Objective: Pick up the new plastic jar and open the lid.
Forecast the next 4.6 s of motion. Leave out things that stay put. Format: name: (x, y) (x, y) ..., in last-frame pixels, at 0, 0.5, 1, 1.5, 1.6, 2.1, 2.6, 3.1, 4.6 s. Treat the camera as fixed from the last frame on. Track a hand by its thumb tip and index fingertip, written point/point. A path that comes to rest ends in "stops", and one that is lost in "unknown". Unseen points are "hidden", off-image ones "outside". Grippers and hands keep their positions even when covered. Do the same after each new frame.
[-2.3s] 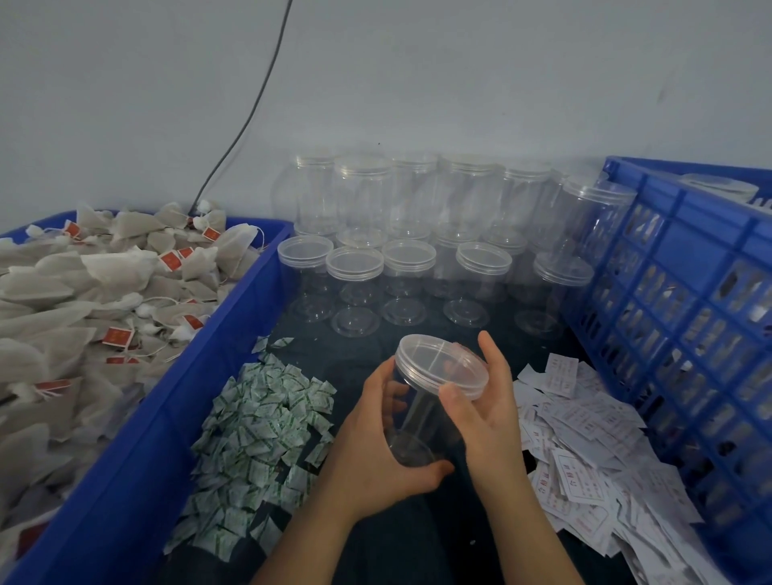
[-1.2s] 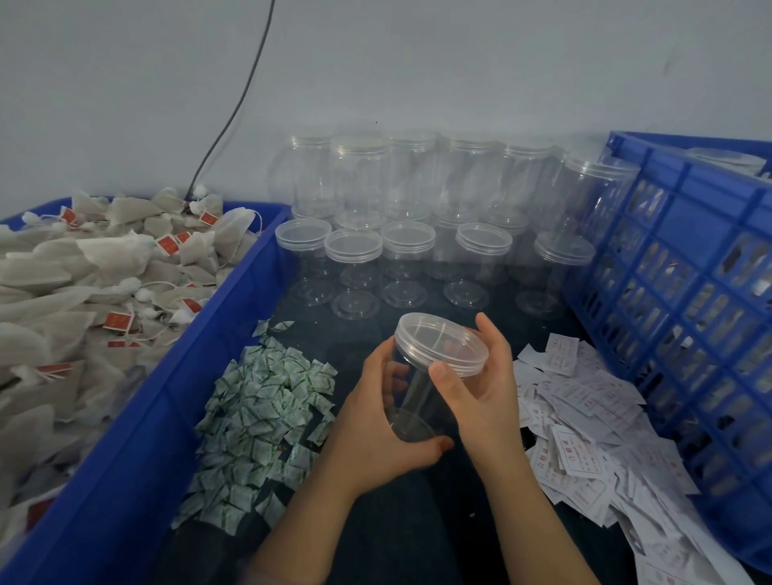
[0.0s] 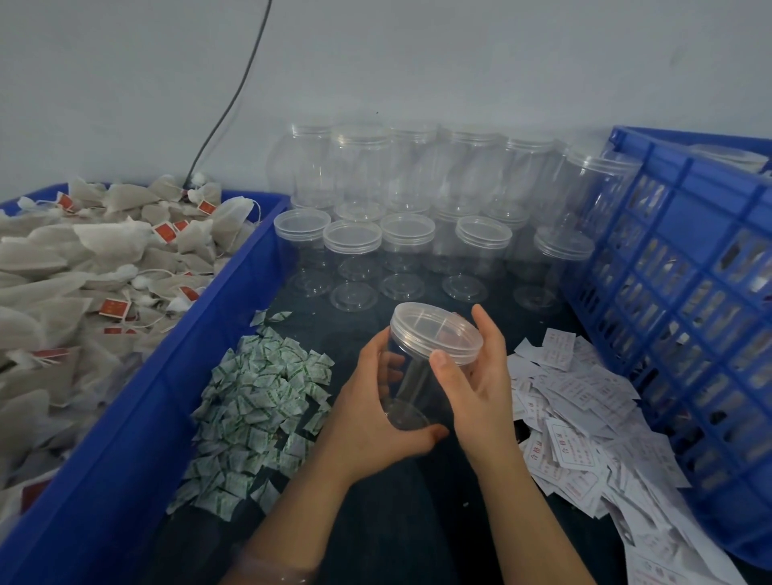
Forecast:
clear plastic jar: (422, 375) (426, 377) (427, 378) (425, 377) (425, 378) (433, 408) (427, 411) (430, 416) (421, 401)
clear round jar lid: (437, 332) (441, 335) (444, 336) (443, 336) (443, 337) (451, 343) (446, 344) (455, 339) (455, 345)
left hand: (445, 439)/(403, 327) (448, 442)/(405, 326) (449, 442)/(404, 327) (445, 441)/(403, 329) (444, 440)/(402, 328) (443, 457)/(421, 348) (429, 454)/(430, 367) (424, 440)/(440, 385) (409, 364)/(392, 338)
right hand: (425, 359)/(468, 303) (418, 368)/(478, 297) (423, 363)/(478, 297) (428, 364)/(472, 300) (429, 364)/(471, 300) (450, 360)/(475, 305) (456, 351)/(452, 321) (480, 349)/(432, 331) (453, 355)/(452, 325)

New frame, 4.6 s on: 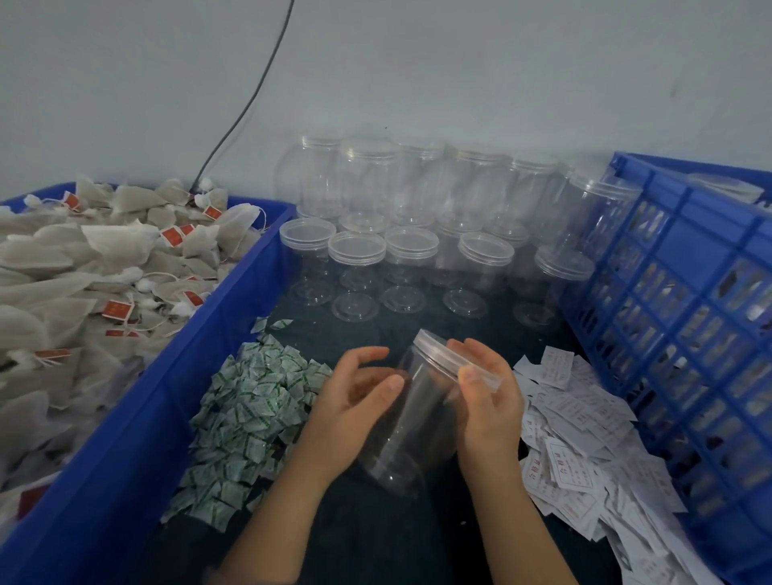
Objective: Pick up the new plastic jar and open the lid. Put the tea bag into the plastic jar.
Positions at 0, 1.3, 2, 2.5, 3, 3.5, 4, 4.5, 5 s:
clear plastic jar: (422, 416) (419, 416) (394, 458) (364, 382) (384, 420) (261, 435) (234, 420) stops
clear round jar lid: (458, 361) (458, 362) (465, 356) (416, 400) (404, 406) (386, 414) stops
white tea bag with red tag: hidden hidden hidden hidden hidden hidden hidden (157, 287) (205, 300)
left hand: (412, 379)/(395, 351) (410, 406)/(397, 350) (395, 425)/(432, 414) (350, 359)/(367, 327) (395, 448)/(379, 357) (149, 367)/(288, 327) (191, 303)/(203, 300) (157, 238)/(166, 248) (220, 189)/(210, 196)
right hand: (456, 371)/(455, 341) (454, 373)/(454, 346) (506, 343)/(442, 350) (435, 371)/(423, 399) (462, 368)/(376, 363) (215, 473)/(268, 340) (167, 499)/(248, 344) (167, 505)/(246, 355) (163, 500)/(254, 351)

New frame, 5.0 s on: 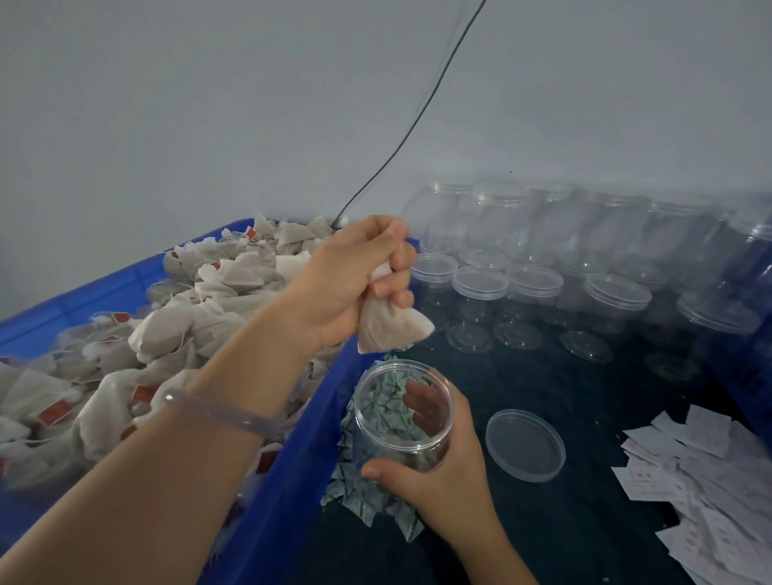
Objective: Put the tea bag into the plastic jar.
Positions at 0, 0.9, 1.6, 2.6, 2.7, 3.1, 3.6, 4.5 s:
white tea bag with red tag: (390, 322) (409, 457) hidden hidden hidden hidden hidden hidden
white tea bag with red tag: hidden hidden (348, 324) (402, 451) (403, 450) (403, 450) (405, 449) hidden
white tea bag with red tag: hidden hidden hidden (332, 344) (333, 343) (330, 328) (393, 343) (414, 452)
left hand: (408, 235)/(406, 241) (343, 336)/(330, 345) (363, 255)/(358, 265) (336, 345)/(333, 344) (341, 344)/(336, 345) (332, 298)/(338, 307) (422, 340)/(423, 315) (320, 351)/(323, 348)

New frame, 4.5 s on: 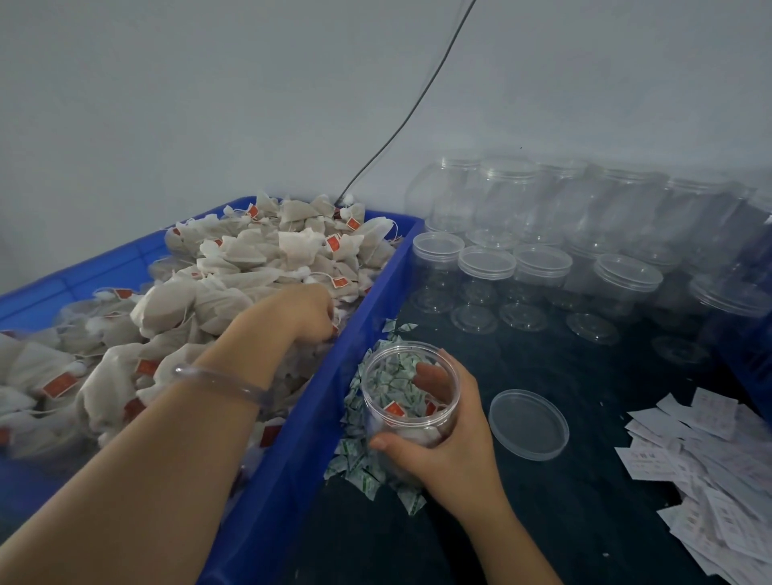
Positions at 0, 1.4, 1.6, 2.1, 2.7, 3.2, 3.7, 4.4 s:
white tea bag with red tag: hidden hidden hidden (321, 299) (315, 291) (327, 300) (399, 390) (407, 387)
white tea bag with red tag: hidden (285, 364) (299, 350) (294, 351) (307, 339) (298, 348) stops
left hand: (323, 329)/(326, 326) (321, 350)/(333, 349) (324, 320)/(331, 306) (335, 325)/(345, 298) (338, 308)/(341, 294) (348, 269)/(354, 258) (423, 375)/(434, 368) (302, 329)/(304, 320)

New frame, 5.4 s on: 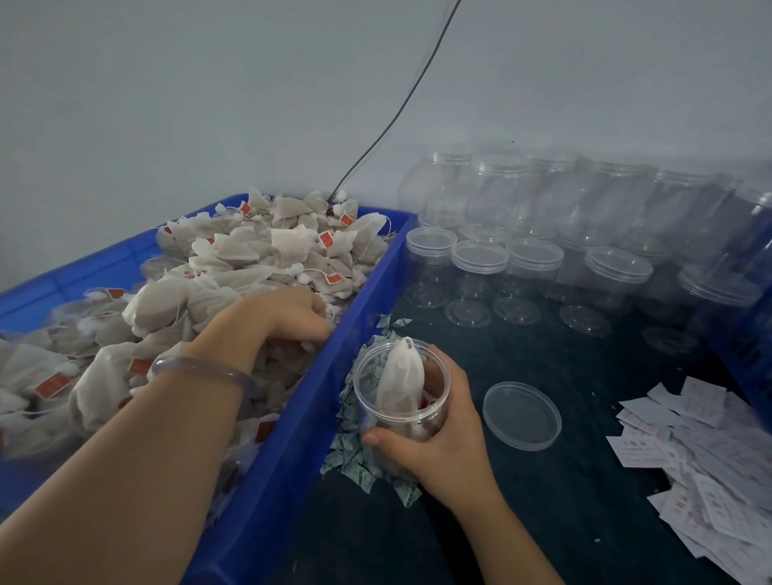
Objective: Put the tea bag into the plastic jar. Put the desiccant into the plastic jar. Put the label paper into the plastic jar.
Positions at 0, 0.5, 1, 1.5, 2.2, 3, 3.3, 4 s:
clear plastic jar: (401, 404) (403, 404) (409, 412) (503, 396) (545, 459) (552, 457) stops
white tea bag with red tag: (401, 380) (404, 378) (413, 413) (498, 382) (537, 451) (544, 448) stops
white tea bag with red tag: (302, 341) (386, 284) (428, 395) (538, 371) (594, 436) (609, 441) (613, 452) (595, 451)
left hand: (314, 343)/(320, 338) (384, 316)/(414, 282) (412, 409)/(444, 392) (447, 225)/(470, 216) (447, 376)/(432, 371) (543, 400)/(536, 373) (521, 425)/(540, 399) (512, 430)/(533, 403)
right hand: (356, 441)/(406, 346) (357, 439)/(409, 344) (363, 437)/(410, 346) (462, 423)/(516, 340) (513, 492)/(548, 398) (515, 481)/(550, 398) (596, 432)/(547, 402) (649, 372)/(642, 359)

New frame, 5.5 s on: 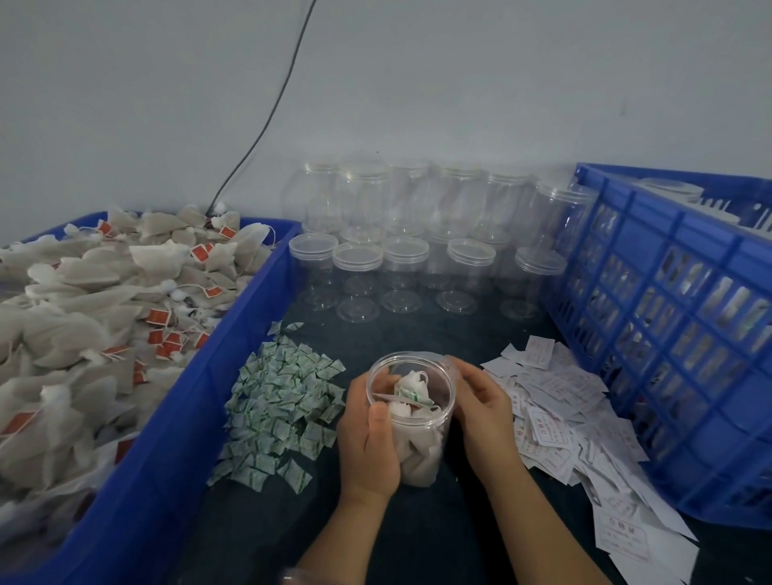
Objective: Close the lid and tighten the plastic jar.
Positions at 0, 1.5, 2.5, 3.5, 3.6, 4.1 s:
clear plastic jar: (411, 417) (412, 444) (410, 444) (404, 434) (404, 432) (410, 435)
left hand: (376, 400)/(398, 377) (358, 390)/(394, 392) (351, 378)/(397, 391) (358, 381)/(394, 394) (371, 379)/(394, 393) (355, 381)/(394, 396)
right hand: (439, 372)/(436, 364) (352, 397)/(351, 367) (353, 401)/(350, 372) (361, 405)/(381, 364) (357, 399)/(382, 368) (381, 430)/(365, 378)

